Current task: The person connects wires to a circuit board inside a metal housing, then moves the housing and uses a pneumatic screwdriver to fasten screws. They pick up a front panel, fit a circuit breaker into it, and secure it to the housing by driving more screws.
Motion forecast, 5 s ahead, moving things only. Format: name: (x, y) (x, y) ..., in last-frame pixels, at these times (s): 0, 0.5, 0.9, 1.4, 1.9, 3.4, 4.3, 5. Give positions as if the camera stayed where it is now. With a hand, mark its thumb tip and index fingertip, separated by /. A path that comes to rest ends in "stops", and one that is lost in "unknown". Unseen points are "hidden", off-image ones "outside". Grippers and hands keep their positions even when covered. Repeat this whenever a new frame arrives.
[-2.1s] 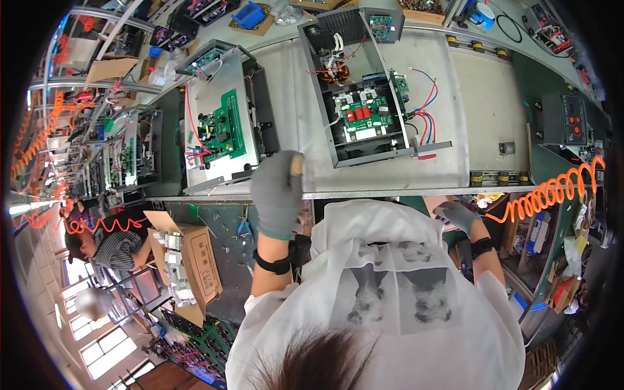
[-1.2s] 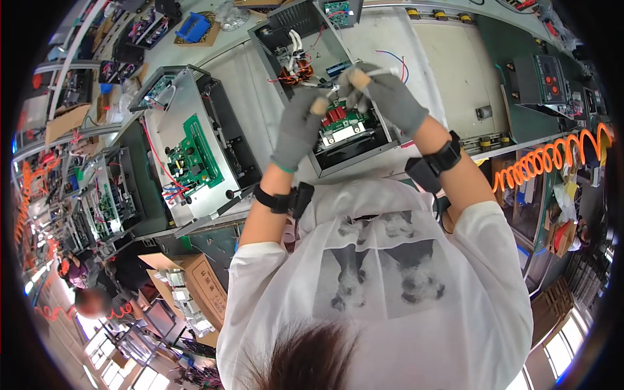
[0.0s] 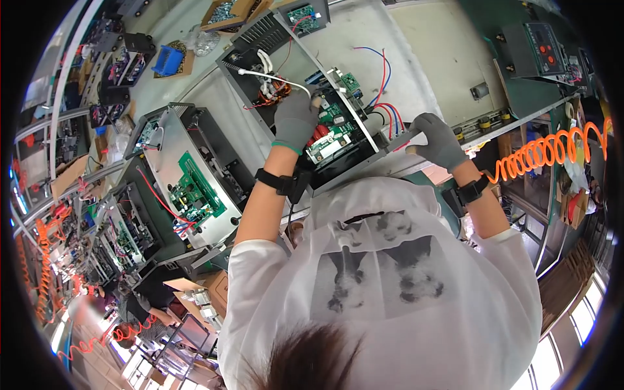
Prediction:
metal housing with green circuit boards: (307, 96) (327, 67) (360, 75) (352, 82) stops
white cable with connectors: (275, 78) (281, 59) (317, 100) (329, 118) (356, 109) (342, 111) (355, 114) (362, 118)
left hand: (320, 98)/(313, 90) (315, 88)/(308, 78) (335, 108)/(333, 102) (332, 124)/(334, 114) (363, 117)/(366, 113) (347, 121)/(352, 112) (363, 121)/(362, 119) (358, 113)/(361, 108)
right hand: (422, 142)/(416, 130) (428, 126)/(417, 115) (424, 163)/(419, 158) (372, 129)/(377, 116) (376, 125)/(376, 105) (368, 111)/(362, 99) (371, 104)/(377, 104) (379, 87)/(372, 88)

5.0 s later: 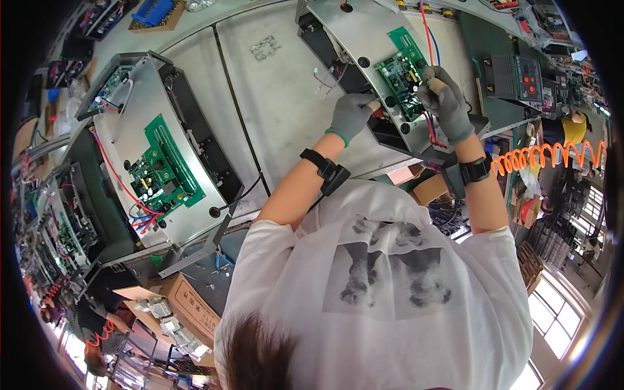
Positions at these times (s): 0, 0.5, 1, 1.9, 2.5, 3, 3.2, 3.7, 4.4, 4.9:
white cable with connectors: (378, 107) hidden hidden (379, 103) (383, 109) (386, 101) (385, 101) (372, 101) (404, 91) (404, 91)
left hand: (377, 101)/(377, 98) (383, 107)/(385, 104) (383, 111)/(384, 103) (383, 105)/(374, 99) (371, 113)/(369, 102) (382, 119)/(374, 113) (384, 120)/(379, 116) (358, 95)/(355, 92) (338, 114)/(331, 105) (322, 79)/(319, 75)
right hand: (432, 81)/(425, 80) (431, 82)/(424, 82) (427, 88)/(414, 87) (393, 116)/(397, 110) (404, 94)/(406, 85) (398, 92)/(401, 83) (396, 95)/(399, 85) (402, 96)/(408, 92) (455, 129)/(461, 123) (341, 65)/(344, 65)

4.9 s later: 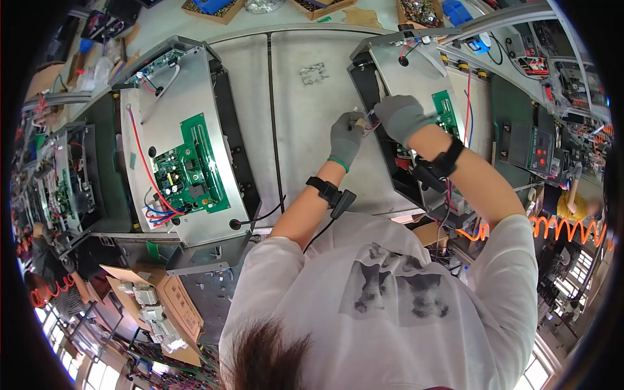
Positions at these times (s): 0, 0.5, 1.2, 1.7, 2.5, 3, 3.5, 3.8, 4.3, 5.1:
thin red wire with white connector: (369, 125) (356, 125) (359, 121) (389, 113) (398, 123) (402, 120) (423, 111) (425, 121) (420, 123) (411, 126)
left hand: (362, 122)/(360, 117) (351, 125)/(352, 120) (360, 122)/(364, 118) (388, 123)/(388, 113) (398, 124)/(400, 120) (398, 132)/(402, 127) (348, 105)/(353, 96) (373, 110)/(379, 102) (469, 143)/(457, 134) (400, 67)/(385, 58)
right hand: (385, 116)/(387, 116) (366, 121)/(370, 122) (442, 112)/(437, 115) (428, 109)/(427, 103) (422, 121)/(422, 106) (414, 124)/(418, 112) (441, 102)/(449, 105) (450, 124)/(456, 122) (412, 61)/(408, 54) (439, 73)/(434, 68)

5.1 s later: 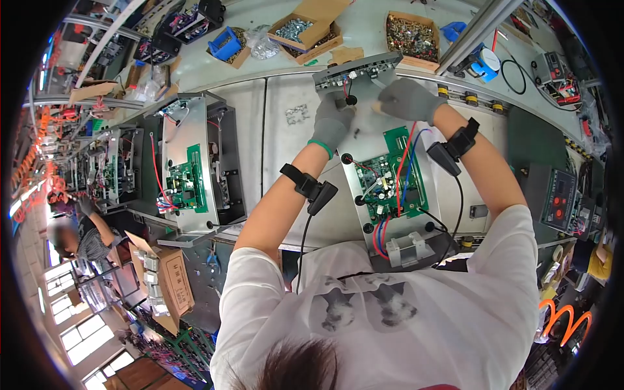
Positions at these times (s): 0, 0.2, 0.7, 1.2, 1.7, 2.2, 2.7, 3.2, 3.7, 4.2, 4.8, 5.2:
thin red wire with white connector: (363, 167) (363, 167) (363, 167) (363, 167) (363, 167) (363, 167) (363, 167) (349, 149) (362, 161) (323, 146) (324, 147) (339, 165)
short red and black wire: (346, 92) (348, 93) (334, 107) (341, 98) stops
left hand: (351, 106)/(339, 98) (350, 99)/(338, 96) (332, 107)/(328, 101) (326, 97)/(310, 78) (328, 99)/(313, 78) (331, 102)/(312, 80) (317, 108)/(312, 85) (342, 161)/(341, 143) (352, 169)/(356, 155) (326, 149)/(335, 142) (326, 153)/(329, 141) (340, 179)/(333, 168)
right hand: (383, 107)/(384, 103) (354, 99)/(356, 99) (341, 112)/(336, 100) (341, 94)/(343, 104) (341, 94)/(341, 102) (339, 91)/(340, 99) (343, 92)/(346, 98) (357, 150)/(351, 145) (385, 152)/(379, 145) (382, 158)/(374, 158) (382, 162)/(376, 159) (372, 153)/(371, 148)

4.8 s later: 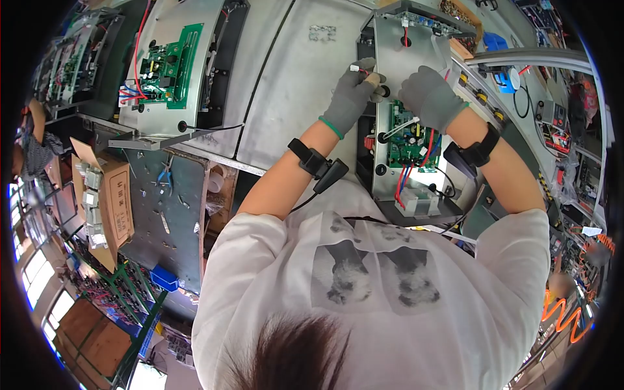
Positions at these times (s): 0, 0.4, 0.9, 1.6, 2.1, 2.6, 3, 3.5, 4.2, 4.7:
white cable with connectors: (399, 127) (399, 127) (414, 137) (385, 127) (387, 128) (389, 128) (390, 128) (390, 128) hidden hidden
thin red wire with white connector: (365, 71) (370, 96) hidden hidden hidden hidden (381, 114) (381, 114) (400, 107) (413, 103)
gray flat ribbon cable: (436, 54) (437, 54) (426, 64) (419, 81) (408, 79) (421, 82) (423, 78) (419, 82) (426, 79) (433, 71)
left hand: (376, 77)/(376, 68) (374, 110)/(365, 96) (400, 144)/(396, 129) (383, 139)/(378, 146) (393, 108)/(386, 110) (360, 113)/(354, 106) (369, 134)/(373, 128) (370, 126)/(365, 127) (408, 111)/(409, 106) (417, 108)/(416, 94)
right hand: (420, 110)/(415, 105) (416, 98)/(414, 94) (432, 73)/(427, 59) (436, 99)/(440, 94) (415, 93)/(410, 86) (429, 104)/(423, 97) (425, 92)/(420, 86) (423, 96)/(419, 89) (429, 101)/(425, 83) (426, 104)/(428, 94)

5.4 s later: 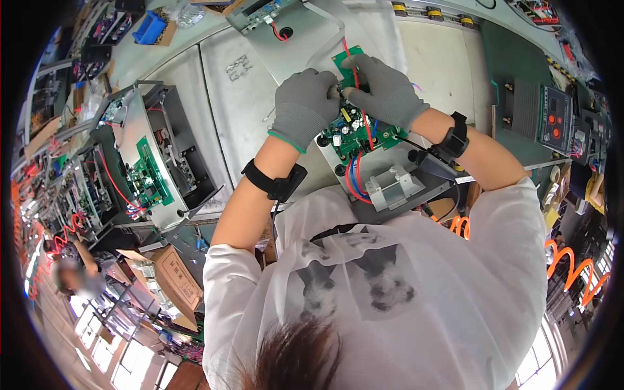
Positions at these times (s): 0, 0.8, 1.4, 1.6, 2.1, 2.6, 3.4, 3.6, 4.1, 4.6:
white cable with connectors: hidden hidden hidden hidden hidden hidden hidden hidden (322, 140) (302, 135)
left hand: (332, 92)/(330, 84) (331, 83)/(328, 79) (337, 85)/(332, 84) (335, 86)/(332, 82) (339, 85)/(332, 82) (335, 86)/(332, 85) (291, 129)/(282, 119) (287, 132)/(287, 123) (272, 133)/(286, 126) (287, 133)/(294, 132)
right hand: (351, 92)/(351, 67) (350, 88)/(351, 68) (349, 88)/(351, 68) (350, 87)/(351, 66) (368, 69)/(364, 54) (421, 42)/(418, 26) (339, 116)/(346, 106) (305, 102)/(299, 94) (316, 154)/(315, 144) (295, 146)/(299, 134)

